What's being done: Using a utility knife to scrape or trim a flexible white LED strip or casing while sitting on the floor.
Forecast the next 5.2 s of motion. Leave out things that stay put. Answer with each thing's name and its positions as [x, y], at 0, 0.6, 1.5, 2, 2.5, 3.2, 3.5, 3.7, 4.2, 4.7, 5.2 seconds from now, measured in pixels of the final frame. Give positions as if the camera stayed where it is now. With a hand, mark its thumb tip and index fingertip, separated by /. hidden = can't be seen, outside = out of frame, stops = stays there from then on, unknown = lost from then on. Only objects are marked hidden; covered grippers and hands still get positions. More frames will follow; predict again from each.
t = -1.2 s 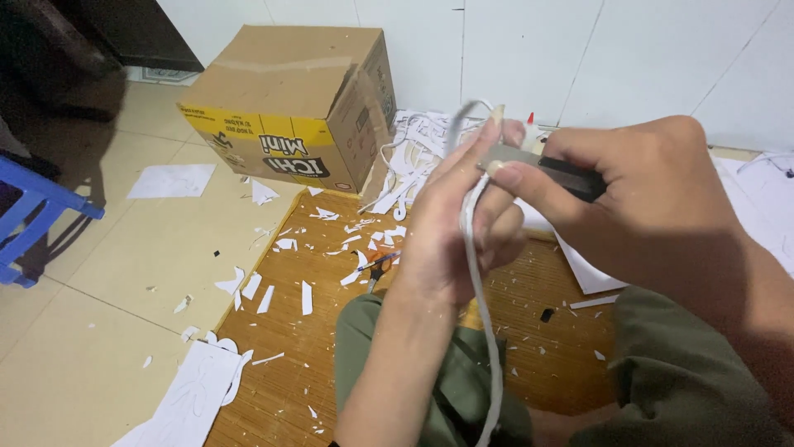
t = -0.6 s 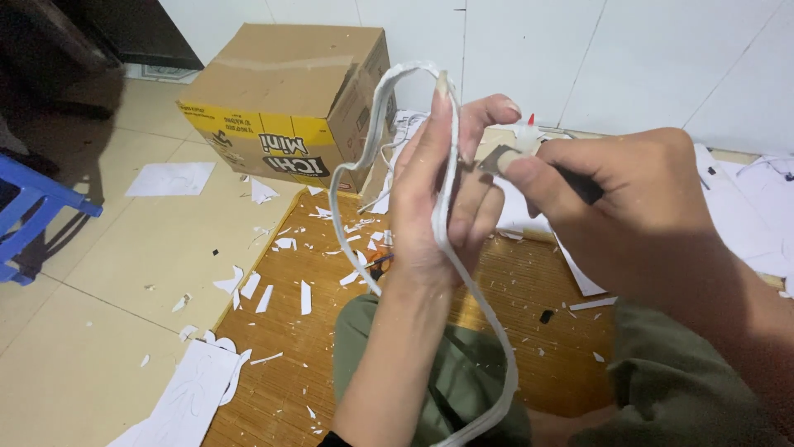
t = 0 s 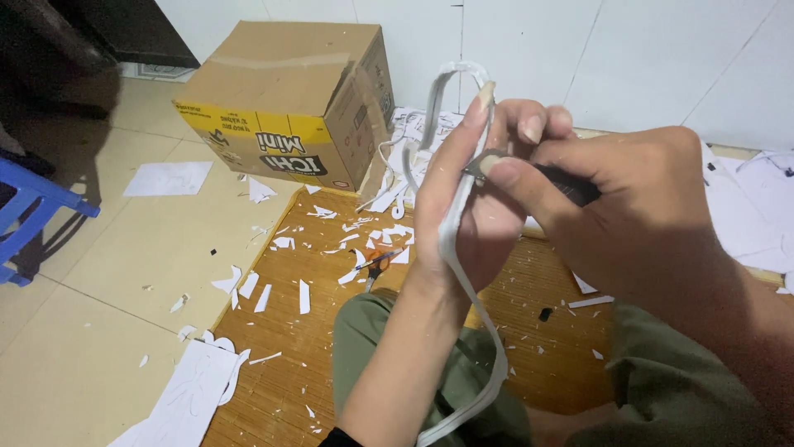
flexible white strip: [448, 230] [460, 226] [467, 224] [465, 220] [460, 221] [462, 219] [465, 218] [462, 218] [458, 216] [470, 205] [470, 199]
orange and black utility knife: [568, 185] [566, 195] [562, 205] [555, 205] [544, 213] [542, 211] [545, 206] [535, 223] [531, 219] [543, 218] [547, 227]
left hand: [472, 108]/[525, 140] [472, 107]/[504, 128] [477, 102]/[518, 137] [472, 97]/[512, 132] [470, 90]/[501, 129] [475, 89]/[498, 125] [487, 96]/[500, 129] [479, 92]/[518, 117] [473, 91]/[495, 108] [461, 86]/[499, 102] [432, 103]/[449, 114]
right hand: [510, 175]/[529, 190] [507, 188]/[544, 241] [503, 208]/[530, 251] [499, 201]/[526, 250] [493, 211]/[522, 250] [492, 205]/[520, 246] [495, 205]/[518, 233] [484, 231]/[517, 258] [480, 224]/[510, 242] [492, 214]/[526, 255] [488, 257]/[510, 276]

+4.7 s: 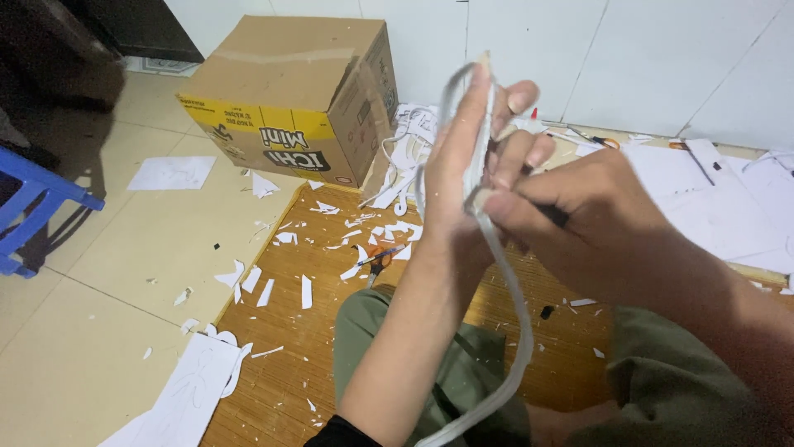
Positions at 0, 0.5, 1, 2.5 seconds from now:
flexible white strip: [475, 199] [476, 193] [511, 173] [416, 253]
orange and black utility knife: [550, 212] [553, 222] [605, 225] [579, 387]
left hand: [468, 77]/[506, 95] [438, 95]/[455, 107] [391, 119]/[401, 85] [304, 151]/[348, 172]
right hand: [497, 208]/[531, 250] [493, 251]/[515, 270] [568, 225]/[577, 244] outside/[574, 440]

